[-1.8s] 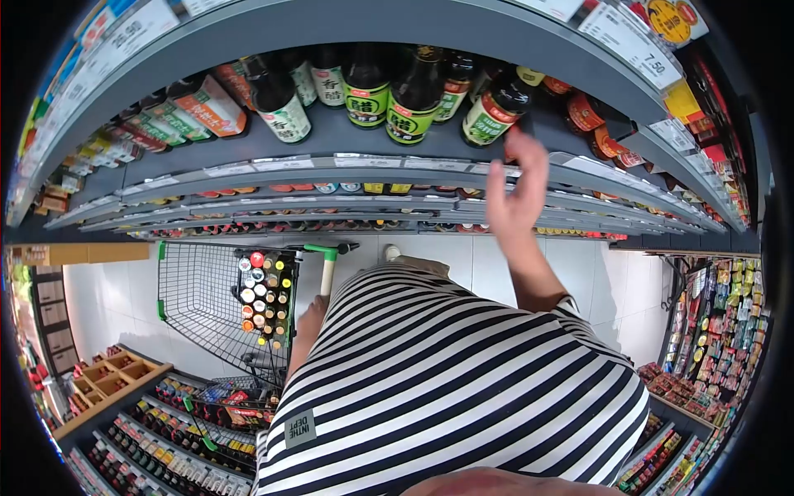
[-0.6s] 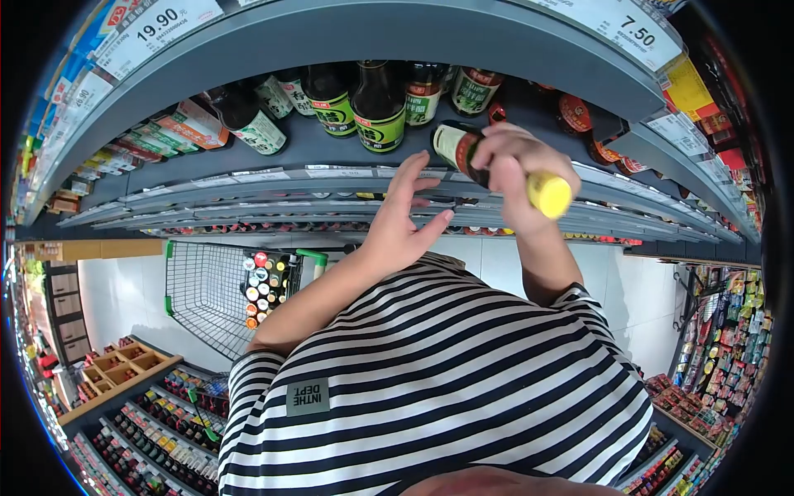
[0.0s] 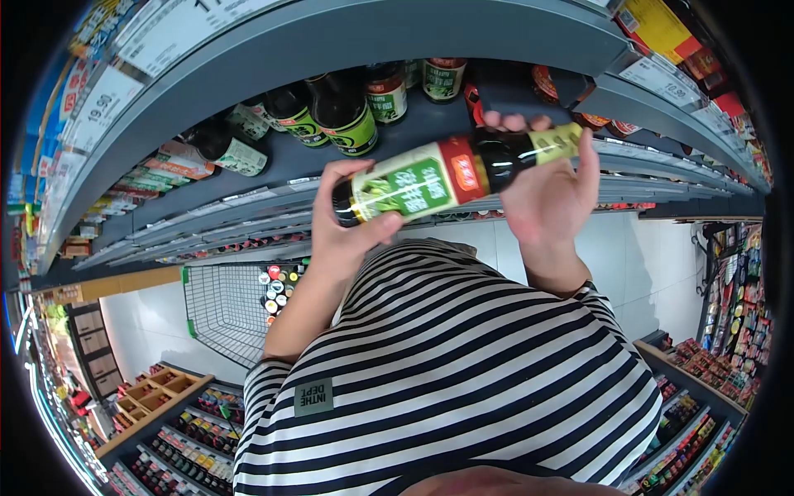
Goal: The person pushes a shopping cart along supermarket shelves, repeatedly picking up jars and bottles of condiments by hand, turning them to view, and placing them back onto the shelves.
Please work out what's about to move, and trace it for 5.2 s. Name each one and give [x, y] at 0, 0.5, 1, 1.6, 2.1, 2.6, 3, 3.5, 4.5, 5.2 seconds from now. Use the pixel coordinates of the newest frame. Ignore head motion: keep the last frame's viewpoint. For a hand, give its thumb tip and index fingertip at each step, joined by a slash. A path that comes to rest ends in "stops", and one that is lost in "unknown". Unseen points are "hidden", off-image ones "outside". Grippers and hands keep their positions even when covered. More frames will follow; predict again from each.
yellow-capped bottle with green and red label: [449, 174] [487, 190] [447, 106] [448, 100] [443, 96] [428, 96] stops
dark bottle with lime-green label: [344, 117] [344, 117] [344, 117] [344, 117] [344, 117] [344, 117] [344, 117] [350, 129] [384, 161] [344, 114]
left hand: [396, 219]/[371, 167] [435, 205]/[423, 145] [455, 142]/[425, 90] [455, 162]/[414, 101] [440, 404]/[482, 396] outside [363, 209]/[328, 148] [374, 206]/[323, 152] [366, 197]/[301, 143] [359, 156]/[315, 121]
right hand: [585, 133]/[554, 129] [582, 190]/[569, 204] [426, 90]/[451, 70] [446, 109]/[478, 49] [451, 107]/[480, 45] [448, 106]/[482, 46] [341, 117]/[357, 64] [300, 100]/[300, 96] [456, 129]/[432, 148] [323, 125]/[335, 66]

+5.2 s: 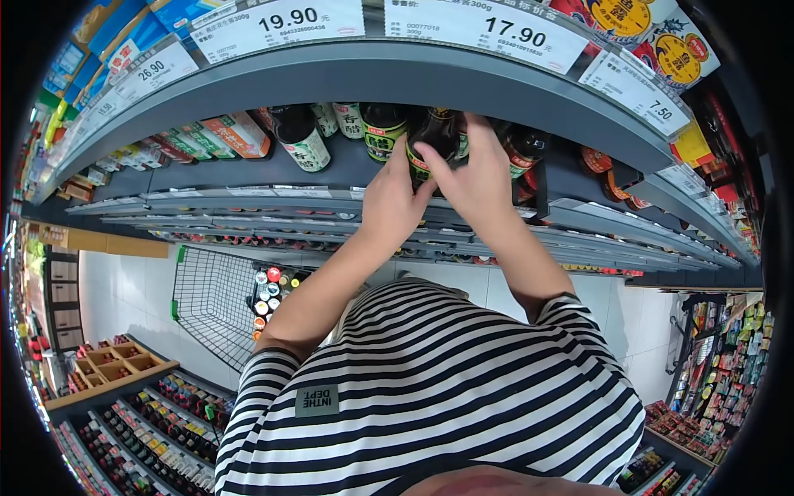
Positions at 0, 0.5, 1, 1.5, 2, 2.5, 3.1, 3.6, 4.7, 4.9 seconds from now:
shopping cart with green trim: [236, 301] [236, 301] [253, 309] [251, 310] [251, 311] [250, 310] [248, 308] [247, 309] [228, 306] [215, 309]
left hand: [433, 183]/[400, 139] [430, 184]/[400, 148] [353, 308]/[325, 281] [346, 307]/[334, 304] [346, 307]/[336, 306] [344, 306]/[335, 306] [342, 304]/[333, 304] [342, 304]/[333, 303] [327, 299]/[317, 306] [315, 299]/[305, 305]
right hand: [426, 146]/[456, 101] [445, 184]/[461, 152] [454, 204]/[459, 180] [454, 205]/[456, 184] [452, 204]/[455, 187] unknown

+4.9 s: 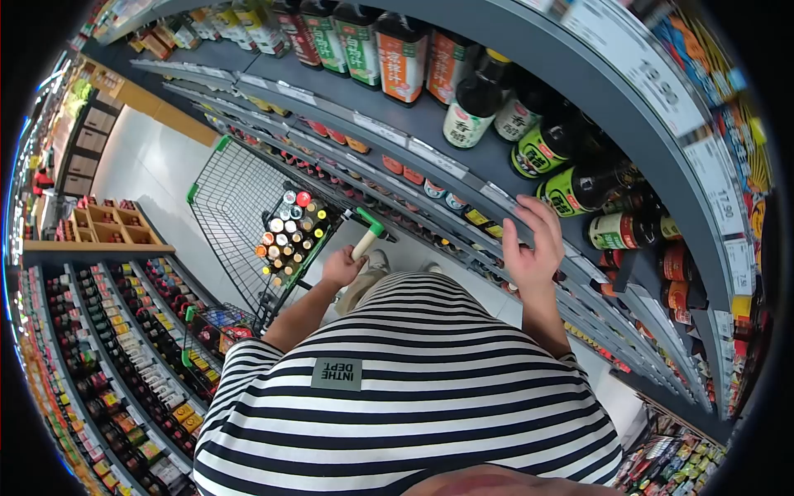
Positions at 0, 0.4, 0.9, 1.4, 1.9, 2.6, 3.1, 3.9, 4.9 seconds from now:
yellow-capped vinegar bottle with white label: [475, 104] [475, 104] [477, 105] [477, 108] [475, 108] [474, 107] [475, 108] [476, 108] [399, 121]
shopping cart with green trim: [263, 223] [241, 211] [231, 205] [227, 203] [227, 203] [228, 205] [226, 206] [226, 205] [213, 184]
left hand: [369, 258]/[354, 258] [342, 248]/[333, 247] [324, 241]/[315, 241] [321, 239]/[312, 240] [321, 238]/[311, 239] [321, 240]/[313, 239] [321, 239]/[312, 240] [320, 239]/[312, 239] [342, 206]/[326, 157]
right hand: [507, 221]/[519, 210] [473, 112]/[515, 86] [477, 26]/[480, 28] [482, 29]/[486, 38] [484, 29]/[488, 39] [478, 34]/[488, 46] [481, 31]/[489, 45] [482, 33]/[490, 45] [442, 104]/[440, 124]

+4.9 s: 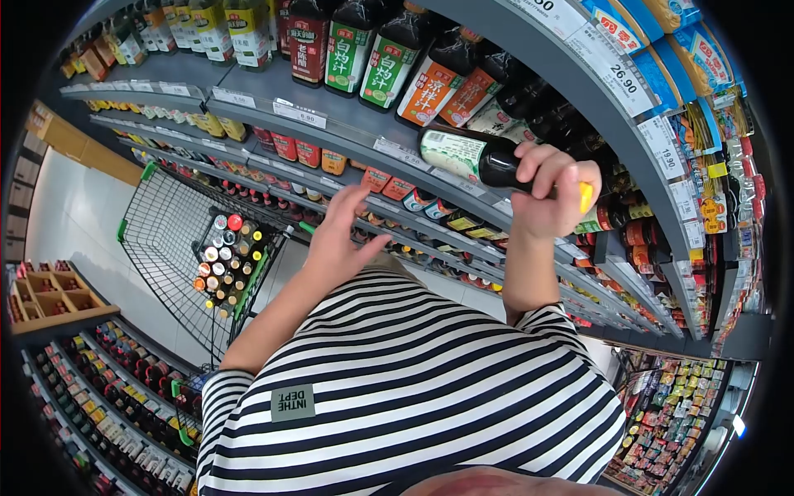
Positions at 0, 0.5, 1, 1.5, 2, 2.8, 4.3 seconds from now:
yellow-capped vinegar bottle with white label: [486, 160] [495, 204] [513, 147] [505, 133] stops
shopping cart with green trim: [201, 252] [201, 252] [201, 252] [201, 252] [201, 252] [199, 234] [148, 253]
left hand: [384, 238]/[365, 188] [444, 229]/[437, 169] [492, 176]/[488, 133] [485, 170]/[473, 131] [325, 265]/[320, 243] [305, 290]/[298, 284] [227, 323]/[228, 318]
right hand: [573, 169]/[562, 180] [606, 184]/[588, 203] [547, 104]/[548, 108] [493, 143]/[521, 129] [494, 187]/[514, 179] [352, 228]/[349, 220] [265, 239]/[271, 238]

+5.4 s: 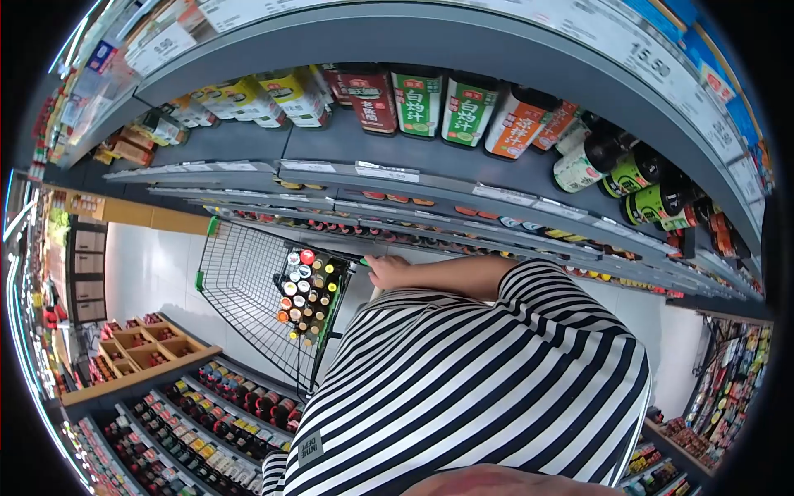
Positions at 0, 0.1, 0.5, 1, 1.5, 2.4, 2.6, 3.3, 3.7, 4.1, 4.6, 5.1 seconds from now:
square sauce bottle with orange label: [520, 123] [520, 123] [520, 123] [520, 123] [520, 123] [506, 127] [511, 130] [556, 161] [556, 167] [542, 151] [514, 131] [510, 128]
shopping cart with green trim: [279, 291] [277, 292] [262, 294] [241, 302] [259, 295] [271, 285] [272, 284] [302, 314] stops
left hand: [350, 361]/[347, 354] [352, 362]/[349, 356] [343, 364]/[340, 357] [346, 360]/[345, 351] [346, 327]/[340, 310] [378, 265]/[377, 254] [375, 259]/[378, 254] [431, 242]/[434, 235] [512, 193]/[506, 131] [520, 188]/[502, 140] [505, 169]/[490, 132] [503, 170]/[488, 136]
right hand: [370, 275]/[368, 261] [370, 275]/[367, 261] [368, 270]/[362, 257] [367, 268]/[361, 253] [381, 275]/[378, 256] [534, 77]/[559, 68] [519, 83]/[530, 67] [608, 148]/[599, 156] [663, 169]/[651, 166] [608, 123]/[603, 110] [532, 78]/[549, 67] [516, 100]/[561, 77]

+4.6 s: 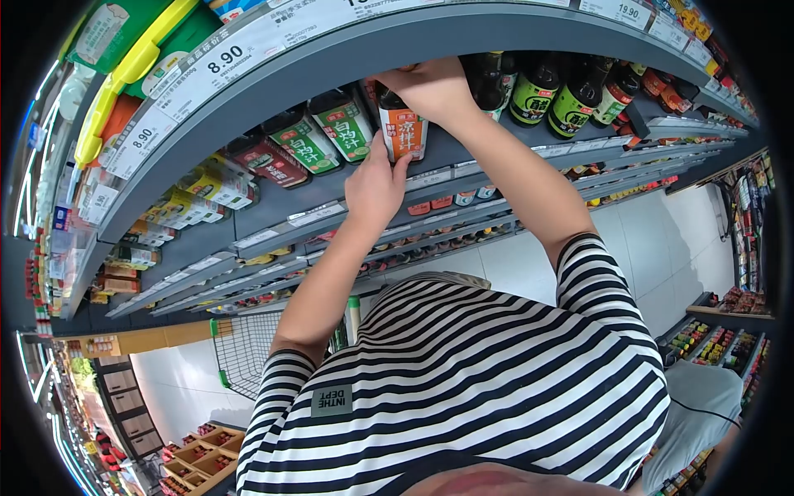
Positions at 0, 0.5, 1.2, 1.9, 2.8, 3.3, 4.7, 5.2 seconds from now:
square sauce bottle with orange label: [402, 122] [397, 121] [399, 117] [400, 122] [395, 117] [392, 114] [360, 155] [360, 155]
square sauce bottle with green label: [344, 124] [344, 124] [344, 124] [344, 124] [344, 124] [344, 124] [341, 135] [341, 149]
left hand: [407, 159]/[379, 135] [406, 161]/[380, 139] [404, 161]/[378, 139] [405, 162]/[381, 139] [396, 158]/[379, 147] [394, 157]/[379, 148] [355, 308]/[356, 300] [345, 308]/[347, 299]
right hand: [358, 75]/[371, 54] [358, 101]/[383, 55] [388, 132]/[403, 68] [415, 155]/[424, 115] [417, 151]/[433, 141] [413, 147]/[428, 144] [298, 99]/[303, 77] [290, 145]/[300, 136]

